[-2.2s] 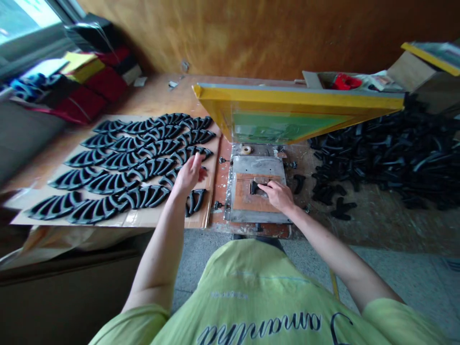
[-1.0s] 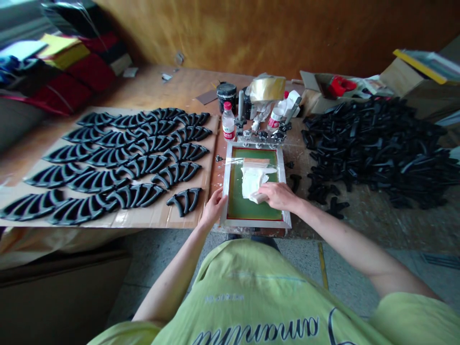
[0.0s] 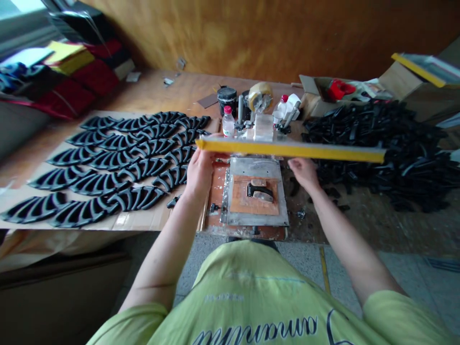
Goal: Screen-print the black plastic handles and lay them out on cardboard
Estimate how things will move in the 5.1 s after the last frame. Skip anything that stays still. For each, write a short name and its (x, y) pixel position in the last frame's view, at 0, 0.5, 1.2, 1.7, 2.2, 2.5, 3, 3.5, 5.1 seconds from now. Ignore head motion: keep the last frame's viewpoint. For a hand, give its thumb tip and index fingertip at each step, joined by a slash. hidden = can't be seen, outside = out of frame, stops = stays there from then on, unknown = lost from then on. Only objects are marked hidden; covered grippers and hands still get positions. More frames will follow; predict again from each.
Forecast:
yellow-edged screen-printing frame: (277, 149) (282, 115) (282, 115) (282, 115) (263, 188) (257, 189) (257, 189) (259, 189) (248, 121)
wooden squeegee: (263, 127) (263, 127) (263, 127) (263, 127) (263, 127) (259, 168) (257, 171) (256, 168) hidden
black plastic handle: (259, 190) (239, 202) hidden hidden (167, 212) stops
black plastic handle: (340, 208) (340, 208) (339, 207) (258, 189) hidden hidden hidden hidden hidden
left hand: (206, 135)/(223, 141) (246, 199)/(250, 205) unknown

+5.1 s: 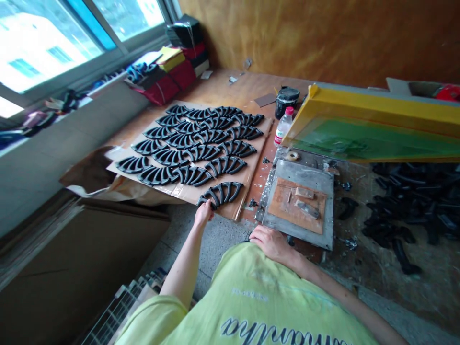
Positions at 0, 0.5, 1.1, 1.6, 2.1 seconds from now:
right hand: (251, 240)/(250, 243) (237, 222)/(235, 218) (228, 191)/(231, 188) (244, 182)/(246, 180) (246, 176)/(252, 175)

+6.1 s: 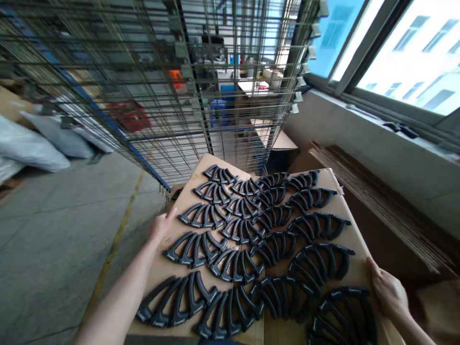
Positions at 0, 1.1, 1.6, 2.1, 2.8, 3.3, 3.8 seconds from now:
cardboard sheet with rows of black handles: (255, 249) (216, 220) (216, 218) (215, 215) (217, 206) stops
left hand: (176, 209)/(173, 223) (153, 223)/(152, 233) (157, 222)/(159, 229) unknown
right hand: (367, 259)/(364, 274) (271, 205)/(273, 215) (268, 206)/(269, 214) (257, 214)/(260, 215) (215, 243)/(216, 244) (216, 245)/(218, 242) (219, 245)/(222, 243)

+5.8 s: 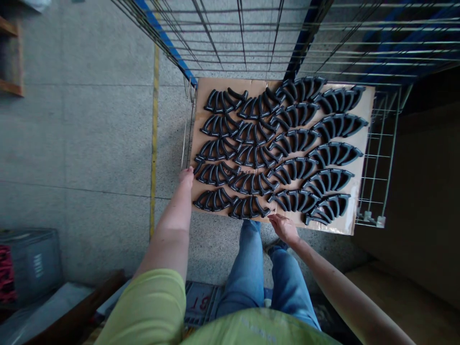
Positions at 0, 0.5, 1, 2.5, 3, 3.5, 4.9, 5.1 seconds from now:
hinged wire drying-rack shelf: (287, 43) (287, 43) (287, 43) (287, 43) outside (301, 42) (272, 154) (267, 153)
left hand: (193, 166)/(195, 169) (253, 202)/(256, 201) (262, 206)/(261, 208) (246, 81)/(250, 73) unknown
right hand: (271, 220)/(267, 218) (280, 232)/(276, 229) (288, 238)/(283, 236) (314, 257)/(307, 251) (327, 267)/(322, 265) (323, 275)/(315, 271) (342, 307)/(333, 297) (356, 326)/(346, 315)

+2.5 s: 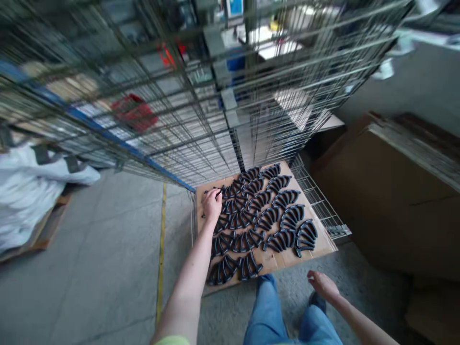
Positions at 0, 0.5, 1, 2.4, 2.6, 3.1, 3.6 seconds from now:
hinged wire drying-rack shelf: (237, 144) (232, 136) (240, 160) (256, 213) (252, 214) (261, 195) (261, 195)
left hand: (220, 194)/(221, 190) (216, 126)/(209, 112) (234, 168)/(228, 167) (281, 283)/(275, 278) (292, 277)/(285, 271) (397, 258)/(386, 249) outside
right hand: (312, 280)/(307, 279) (318, 280)/(316, 281) (325, 293)/(322, 296) (356, 319)/(351, 318) (380, 337)/(371, 333) outside outside

